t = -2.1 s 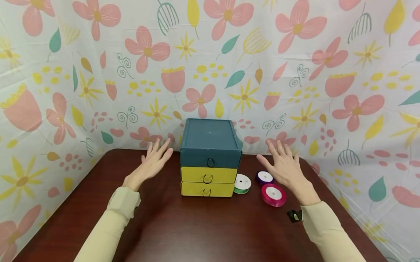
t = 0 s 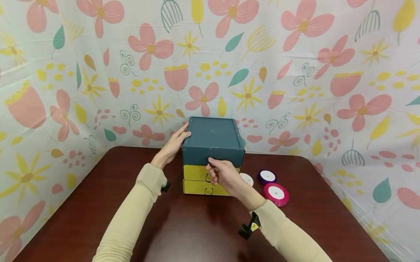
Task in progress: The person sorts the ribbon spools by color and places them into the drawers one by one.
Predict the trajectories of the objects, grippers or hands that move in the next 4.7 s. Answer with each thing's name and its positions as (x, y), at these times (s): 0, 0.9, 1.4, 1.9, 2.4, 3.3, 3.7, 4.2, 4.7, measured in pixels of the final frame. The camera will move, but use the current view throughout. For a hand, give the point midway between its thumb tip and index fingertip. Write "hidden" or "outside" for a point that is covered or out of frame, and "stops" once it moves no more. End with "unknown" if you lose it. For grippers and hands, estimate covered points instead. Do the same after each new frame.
teal drawer: (213, 156) (214, 161) (214, 167) (214, 171) (214, 173) stops
right hand: (215, 164) (216, 179) (215, 191) (215, 197) (215, 203) (231, 220) (277, 177) (280, 177) (276, 192)

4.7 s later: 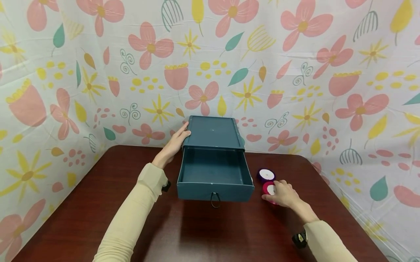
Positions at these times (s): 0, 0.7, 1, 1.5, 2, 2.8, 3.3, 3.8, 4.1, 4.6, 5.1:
pink ribbon spool: (273, 191) (271, 190) (269, 186) (266, 177) (264, 166) (259, 153) (241, 155) (225, 161) (219, 164) (215, 164) (213, 168)
right hand: (275, 190) (274, 188) (273, 185) (270, 176) (267, 164) (262, 151) (243, 154) (227, 161) (221, 164) (218, 164) (221, 158)

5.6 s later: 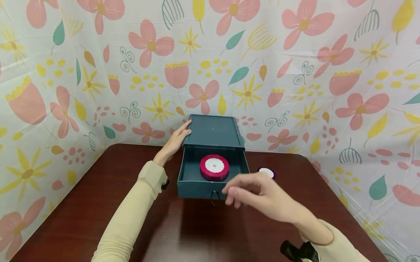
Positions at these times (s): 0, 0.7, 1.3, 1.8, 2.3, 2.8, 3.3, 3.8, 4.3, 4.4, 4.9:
teal drawer: (215, 172) (215, 173) (215, 172) (214, 171) (214, 168) (214, 164) (214, 161) (214, 160) (214, 158) stops
right hand: (234, 194) (216, 205) (217, 201) (217, 197) (217, 189) (217, 183) (218, 177) (217, 173) (218, 168) (217, 168) (217, 165)

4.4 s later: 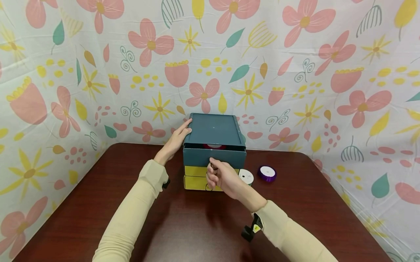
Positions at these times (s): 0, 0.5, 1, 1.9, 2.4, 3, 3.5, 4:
yellow drawer: (209, 172) (209, 172) (209, 172) (211, 169) (212, 170) (212, 174) (212, 177) (213, 180)
right hand: (218, 166) (218, 163) (217, 160) (212, 179) (212, 175) (212, 184) unknown

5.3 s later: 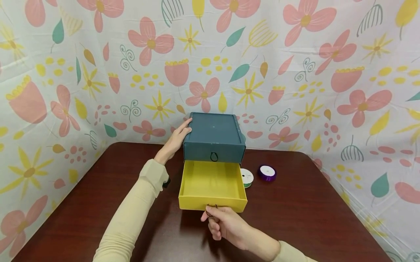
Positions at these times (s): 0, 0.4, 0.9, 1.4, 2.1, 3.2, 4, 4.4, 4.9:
green ribbon spool: (245, 178) (245, 178) (245, 178) (245, 178) (244, 176) (249, 181) (257, 177) (251, 174) (232, 174)
right hand: (211, 214) (210, 222) (234, 194) (259, 163) (246, 175) (251, 180) (260, 175) (253, 171) (234, 173)

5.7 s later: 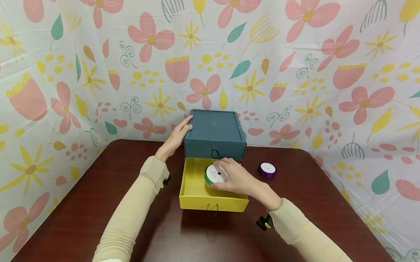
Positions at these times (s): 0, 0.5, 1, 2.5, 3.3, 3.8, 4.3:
yellow drawer: (213, 186) (213, 186) (213, 186) (214, 185) (214, 181) (213, 178) (213, 174)
right hand: (219, 175) (215, 177) (216, 174) (212, 212) (213, 203) (213, 195) (214, 189)

